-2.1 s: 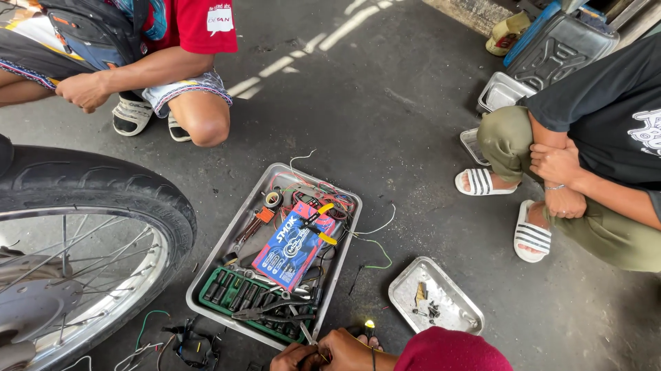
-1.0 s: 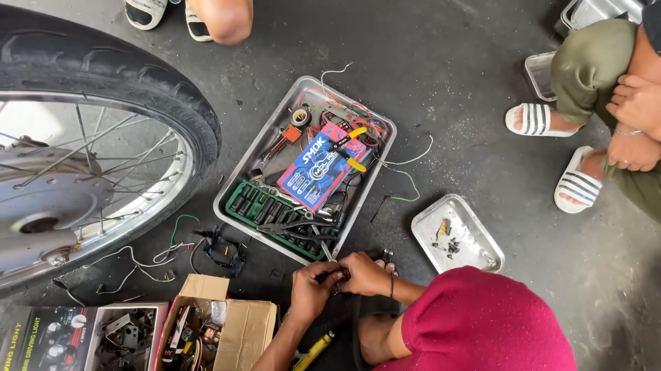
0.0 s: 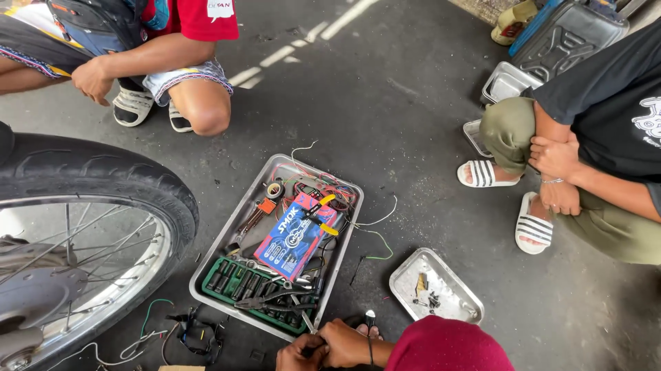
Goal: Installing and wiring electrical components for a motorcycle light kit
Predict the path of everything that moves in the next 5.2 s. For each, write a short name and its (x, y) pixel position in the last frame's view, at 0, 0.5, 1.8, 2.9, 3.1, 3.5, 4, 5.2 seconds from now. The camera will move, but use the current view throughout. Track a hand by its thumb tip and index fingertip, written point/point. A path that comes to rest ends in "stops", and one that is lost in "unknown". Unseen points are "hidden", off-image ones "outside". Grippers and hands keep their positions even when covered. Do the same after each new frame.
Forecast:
left hand: (325, 348)/(324, 343) (327, 346)/(324, 344) (316, 341)/(315, 334) (317, 344)/(316, 343) (315, 346)/(316, 343) (316, 344)/(315, 342) (311, 337)/(311, 338) (324, 352)/(326, 344)

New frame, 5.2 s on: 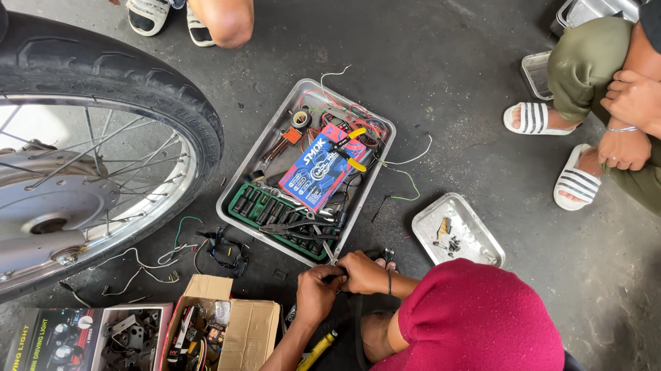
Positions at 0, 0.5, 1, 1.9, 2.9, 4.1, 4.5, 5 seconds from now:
left hand: (342, 280)/(344, 273) (343, 278)/(341, 269) (342, 276)/(340, 269) (331, 273)/(330, 268) (338, 274)/(339, 273) (329, 280)/(329, 269) (324, 274)/(329, 269) (325, 272)/(328, 267)
right hand: (344, 282)/(346, 280) (343, 280)/(345, 279) (345, 282)/(342, 280) (344, 282)/(337, 255) (340, 270)/(338, 263) (345, 280)/(345, 266) (343, 281)/(343, 268) (341, 282)/(340, 270)

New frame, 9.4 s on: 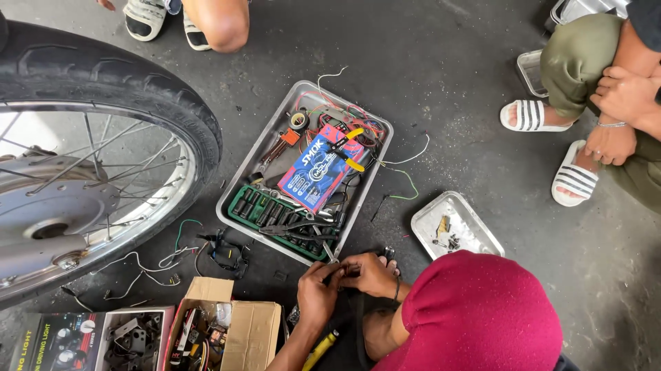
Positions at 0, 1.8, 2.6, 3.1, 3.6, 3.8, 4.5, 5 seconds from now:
right hand: (336, 283)/(337, 274) (355, 274)/(339, 277) (354, 272)/(334, 273) (338, 281)/(339, 277) (340, 285)/(335, 271) (340, 285)/(335, 271) (345, 279)/(342, 265) (355, 268)/(354, 244)

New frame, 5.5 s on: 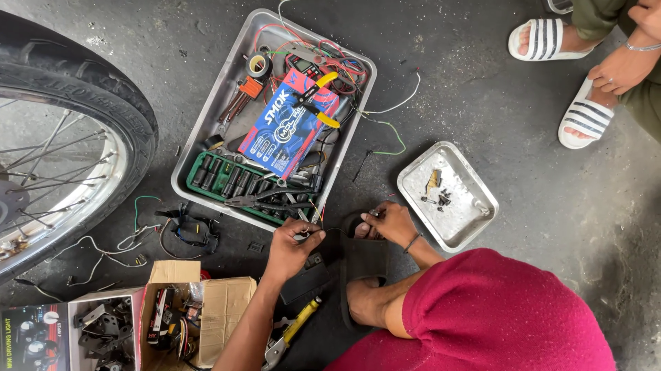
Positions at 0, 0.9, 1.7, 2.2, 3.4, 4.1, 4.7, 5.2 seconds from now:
black cylindrical mini LED light with wires: (376, 214) (363, 191) (364, 187) (310, 195) (106, 341) (102, 352) outside outside
small black mounting bracket: (255, 246) (255, 246) (255, 246) hidden (296, 190) (257, 216) (202, 274) (196, 282)
left hand: (324, 234)/(322, 233) (299, 226)/(296, 227) (376, 274)/(382, 262) (320, 209)/(302, 184) (137, 347)/(89, 332) (131, 356)/(92, 338) outside/(104, 363) outside/(106, 352)
right hand: (363, 215)/(375, 212) (366, 197)/(364, 185) (371, 195)/(356, 180) (319, 201)/(304, 177) (297, 194)/(288, 190) (258, 230)/(246, 211) (219, 293)/(183, 260) (205, 303)/(170, 280)

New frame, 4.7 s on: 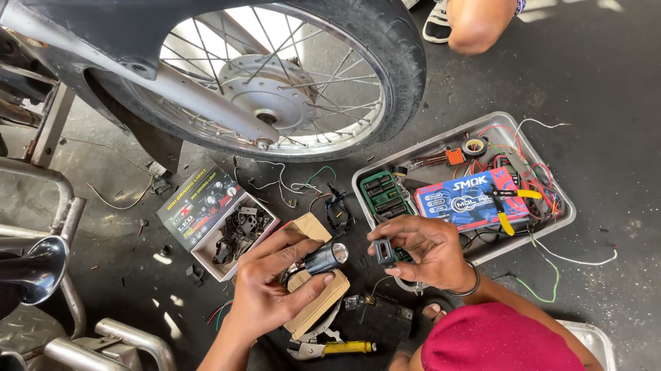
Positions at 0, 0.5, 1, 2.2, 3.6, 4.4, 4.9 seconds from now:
black cylindrical mini LED light with wires: (325, 258) (331, 258) (332, 255) (358, 292) (348, 282) (234, 258) (254, 243)
small black mounting bracket: (384, 251) (370, 253) (360, 253) (362, 274) (355, 268) (245, 240) (262, 229)
left hand: (333, 274)/(324, 252) (338, 274)/(330, 247) (338, 273)/(333, 243) (342, 306)/(349, 275) (346, 294)/(342, 261) (242, 267)/(217, 236) (263, 250)/(240, 220)
right hand: (389, 274)/(384, 234) (370, 270)/(363, 238) (351, 273)/(334, 239) (375, 292)/(366, 267) (366, 286)/(353, 259) (435, 254)/(435, 244) (432, 193)/(434, 190)

